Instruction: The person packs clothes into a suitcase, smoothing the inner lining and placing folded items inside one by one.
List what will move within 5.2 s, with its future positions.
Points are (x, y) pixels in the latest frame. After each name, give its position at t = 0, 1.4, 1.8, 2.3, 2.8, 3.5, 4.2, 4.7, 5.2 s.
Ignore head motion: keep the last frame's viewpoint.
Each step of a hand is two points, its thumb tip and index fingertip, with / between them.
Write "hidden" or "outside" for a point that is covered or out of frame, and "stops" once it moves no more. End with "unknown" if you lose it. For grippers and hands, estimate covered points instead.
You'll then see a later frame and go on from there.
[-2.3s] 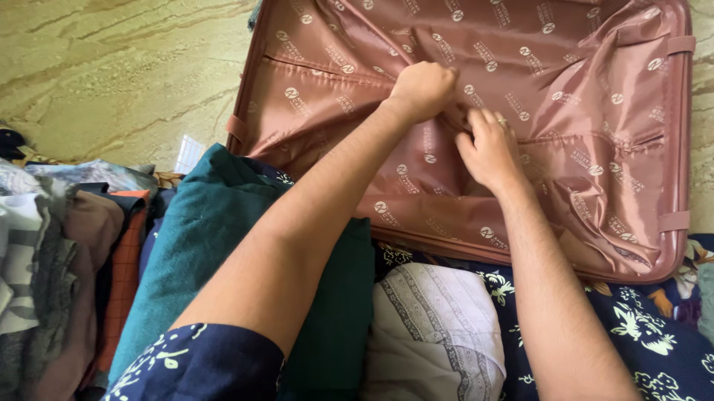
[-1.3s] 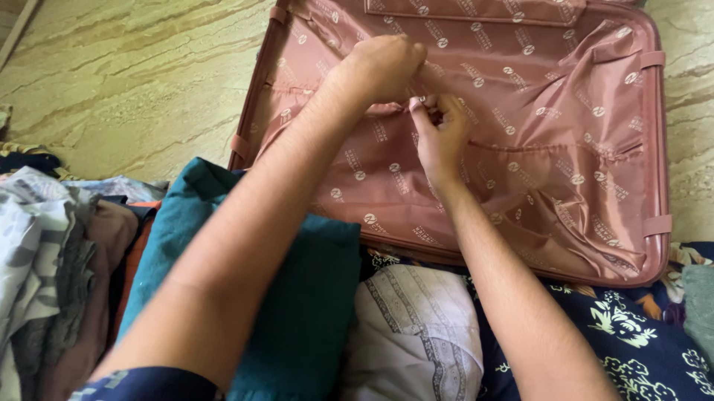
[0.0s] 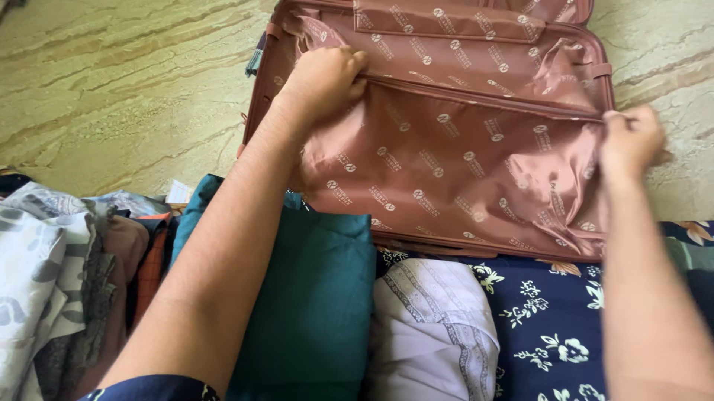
pink zippered suitcase lining: (437, 120) (430, 124) (419, 132) (429, 127) (427, 130) stops
left hand: (360, 80)/(353, 68) (374, 103)/(361, 76) (311, 146)/(289, 119) (328, 169)/(329, 127) (306, 169)/(309, 133) (331, 135)/(320, 104) (352, 109)/(345, 75) (354, 94)/(345, 73) (362, 115)/(344, 75)
right hand: (613, 117)/(617, 120) (455, 156)/(450, 130) (494, 183)/(497, 158) (446, 216)/(428, 188) (467, 241)/(434, 184) (483, 152)/(494, 118) (468, 129)/(486, 90) (469, 113)/(482, 95) (458, 137)/(463, 113)

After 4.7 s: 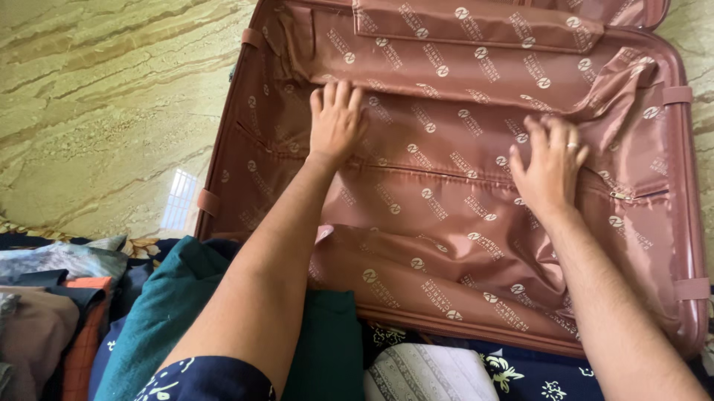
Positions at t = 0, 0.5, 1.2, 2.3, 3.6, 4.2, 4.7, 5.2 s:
pink zippered suitcase lining: (452, 169) (450, 166) (448, 188) (458, 172) (461, 170) (454, 173) (453, 162) (452, 170)
left hand: (366, 115)/(355, 89) (374, 144)/(354, 91) (362, 212)/(359, 167) (375, 183)/(358, 137) (325, 258)/(308, 256) (308, 234)/(292, 234) (321, 248)/(302, 249) (351, 241)/(347, 176)
right hand: (511, 150)/(530, 126) (492, 176)/(502, 144) (481, 241)/(493, 203) (442, 229)/(448, 173) (530, 306)/(534, 290) (540, 315)/(542, 311) (488, 293)/(494, 284) (494, 269)/(495, 274)

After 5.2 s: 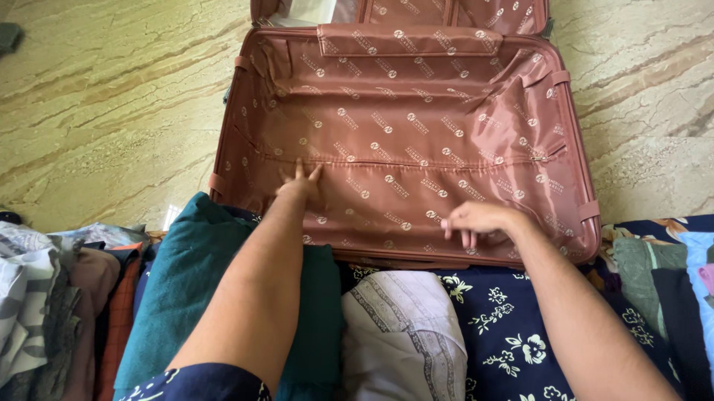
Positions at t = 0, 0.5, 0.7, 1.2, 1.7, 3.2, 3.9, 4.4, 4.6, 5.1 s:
left hand: (329, 212)/(322, 164) (345, 161)/(331, 139) (363, 166)/(348, 136) (349, 104)/(344, 85) (349, 90)/(342, 82) (288, 85)/(278, 81) (318, 88)/(302, 72) (381, 168)/(389, 128) (373, 173)/(387, 126) (282, 218)/(321, 167)
right hand: (444, 224)/(448, 233) (447, 217)/(454, 188) (446, 216)/(451, 186) (443, 204)/(452, 178) (442, 200)/(452, 178) (466, 117)/(483, 95) (470, 114)/(487, 85) (372, 193)/(376, 149) (380, 218)/(371, 169) (460, 232)/(436, 167)

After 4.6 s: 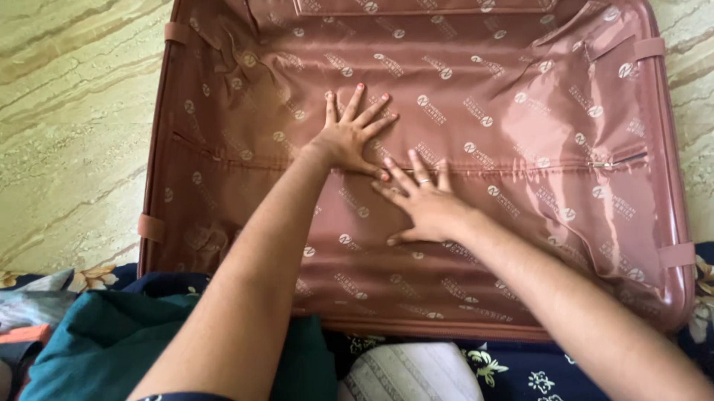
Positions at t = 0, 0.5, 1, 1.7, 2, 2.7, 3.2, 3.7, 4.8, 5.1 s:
pink zippered suitcase lining: (411, 162) (416, 173) (422, 160) (419, 159) (424, 169) (435, 170) (443, 253) stops
left hand: (379, 183)/(396, 116) (265, 254)/(310, 179) (320, 194)/(335, 105) (278, 190)/(285, 101) (331, 212)/(324, 126) (329, 204)/(348, 160) (363, 252)/(376, 204) (313, 218)/(329, 184) outside outside
right hand: (390, 249)/(375, 181) (493, 261)/(462, 172) (430, 209)/(398, 120) (485, 190)/(490, 103) (376, 233)/(367, 163) (477, 247)/(474, 205) (521, 277)/(518, 236) (467, 312)/(462, 278) (441, 352)/(454, 314) outside/(365, 399)

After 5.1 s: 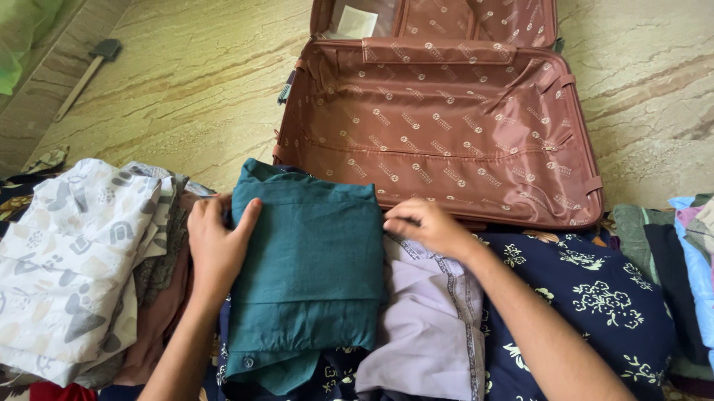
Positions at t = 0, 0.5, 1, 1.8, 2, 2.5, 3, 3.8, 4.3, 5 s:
folded teal shirt: (307, 273) (308, 269) (345, 227) (416, 166) (427, 165) (434, 120) (391, 165) (407, 177) (415, 181) (409, 182)
left hand: (258, 204)/(233, 198) (270, 228)/(257, 222) (324, 173)/(350, 187) (381, 117)/(416, 127) (395, 107)/(411, 122) (413, 133)/(435, 137) (384, 156)/(401, 142) (399, 165)/(410, 149) (393, 172)/(403, 159) (398, 164)/(408, 155)
right hand: (386, 229)/(387, 219) (371, 249)/(361, 230) (389, 215)/(375, 214) (472, 158)/(445, 159) (489, 148)/(465, 148) (452, 180)/(464, 145) (480, 144)/(474, 124) (433, 160)/(440, 113) (400, 171)/(403, 131) (423, 160)/(424, 132)

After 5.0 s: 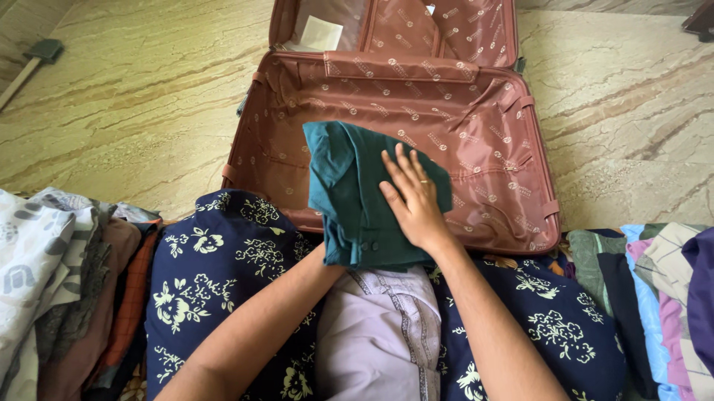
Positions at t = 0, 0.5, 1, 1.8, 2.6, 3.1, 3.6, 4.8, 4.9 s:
folded teal shirt: (376, 195) (451, 163) (440, 179) (446, 170) (446, 184) (438, 170) (438, 178) (447, 183) (449, 182)
left hand: (362, 183)/(373, 170) (458, 196)/(453, 148) (454, 182)/(446, 133) (494, 257)/(511, 188) (405, 171)/(386, 150) (477, 270)/(502, 215) (513, 298)/(528, 227) (430, 177)/(405, 139) (413, 169)/(378, 141)
right hand: (386, 185)/(388, 153) (448, 170)/(434, 135) (447, 178)/(439, 144) (456, 173)/(451, 136) (458, 180)/(443, 150) (457, 177)/(443, 146) (457, 175)/(443, 141) (451, 175)/(433, 150) (455, 173)/(435, 148)

